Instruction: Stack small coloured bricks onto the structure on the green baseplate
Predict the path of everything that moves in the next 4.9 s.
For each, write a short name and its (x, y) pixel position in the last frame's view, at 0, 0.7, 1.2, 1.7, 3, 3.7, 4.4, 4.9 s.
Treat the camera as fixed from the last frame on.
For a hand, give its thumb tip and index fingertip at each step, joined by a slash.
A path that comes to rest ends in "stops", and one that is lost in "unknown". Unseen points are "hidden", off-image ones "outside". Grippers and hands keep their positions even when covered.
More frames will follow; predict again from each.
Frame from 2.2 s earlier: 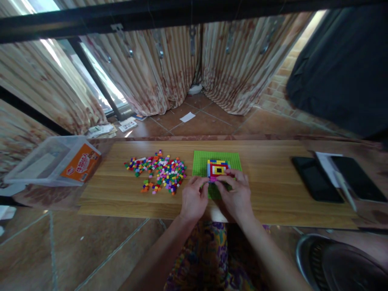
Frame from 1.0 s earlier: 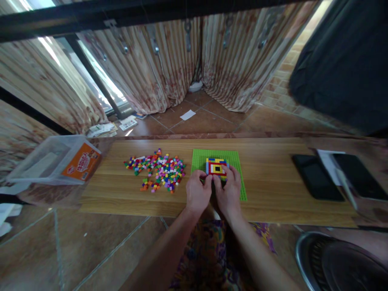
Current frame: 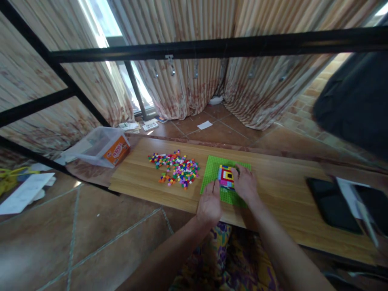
left hand: (218, 201)/(219, 182) (178, 186)/(183, 183) (179, 183)/(182, 182) (212, 183)/(217, 182) (218, 179)/(217, 175) (219, 180)/(221, 180) (196, 210)/(200, 206) (185, 213)/(189, 207)
right hand: (233, 168)/(234, 166) (256, 172)/(249, 173) (255, 172)/(247, 173) (253, 172)/(245, 172) (251, 171)/(243, 172) (247, 171)/(240, 172) (246, 172)/(239, 171) (252, 171)/(242, 171)

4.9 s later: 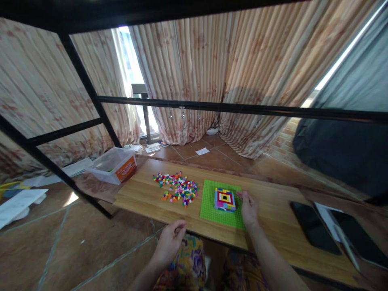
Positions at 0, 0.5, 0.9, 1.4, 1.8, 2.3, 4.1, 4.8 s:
left hand: (186, 228)/(189, 224) (178, 244)/(179, 244) (176, 246)/(178, 244) (186, 251)/(187, 245) (191, 239)/(192, 238) (173, 208)/(171, 200) (171, 174)/(170, 177) (168, 170)/(169, 169)
right hand: (245, 192)/(236, 193) (241, 187)/(235, 192) (243, 192)/(235, 195) (226, 174)/(228, 175) (212, 186)/(219, 180) (214, 187)/(219, 182) (176, 207)/(188, 188) (186, 198)/(192, 184)

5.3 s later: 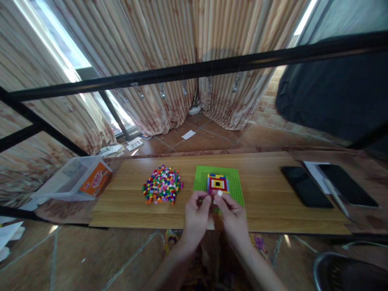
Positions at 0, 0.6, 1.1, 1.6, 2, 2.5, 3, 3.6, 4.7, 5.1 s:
white brick: (219, 193) (228, 172) (213, 176) (211, 177) stops
left hand: (210, 195)/(209, 197) (221, 187)/(210, 172) (220, 189)/(206, 173) (220, 190)/(206, 173) (221, 190)/(206, 173) (221, 190)/(207, 172) (220, 189)/(209, 174) (218, 188)/(206, 174) (192, 200)/(191, 185) (142, 190)/(144, 183)
right hand: (217, 195)/(213, 192) (229, 175)/(227, 174) (218, 175)/(213, 176) (217, 177)/(211, 178) (215, 177)/(211, 179) (213, 177)/(209, 179) (211, 179)/(209, 180) (236, 180)/(232, 179) (233, 197)/(231, 192) (234, 197)/(233, 192)

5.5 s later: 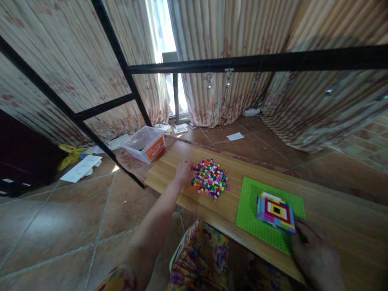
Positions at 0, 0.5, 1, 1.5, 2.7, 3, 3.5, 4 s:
small yellow brick: hidden hidden (295, 241) (296, 253) (283, 198) (281, 198) (284, 198) (298, 203)
small purple brick: hidden hidden (269, 229) (271, 240) (249, 225) (249, 223) (249, 221) (276, 228)
left hand: (192, 172)/(196, 170) (204, 173)/(201, 172) (276, 238)/(271, 228) (283, 250)/(273, 239) (255, 229)/(250, 226) (253, 228)/(249, 225) (255, 226)/(250, 222) (288, 236)/(275, 230)
right hand: (292, 230)/(288, 223) (294, 228)/(289, 222) (281, 240)/(276, 230) (284, 250)/(277, 242) (282, 198)/(279, 198) (281, 197)/(278, 200) (282, 199)/(279, 196) (284, 236)/(275, 228)

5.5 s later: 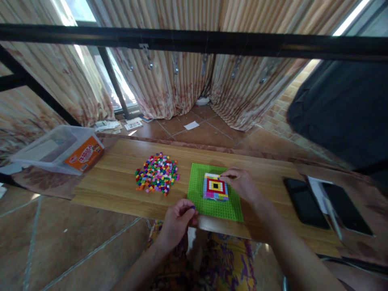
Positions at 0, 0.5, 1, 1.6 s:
small purple brick: (193, 208) (195, 207) (215, 206) (225, 176)
left hand: (198, 209)/(194, 209) (199, 209)/(195, 208) (222, 210)/(218, 208) (215, 172)/(219, 173)
right hand: (221, 177)/(220, 179) (221, 177)/(220, 177) (218, 210)/(214, 207) (227, 175)/(225, 177)

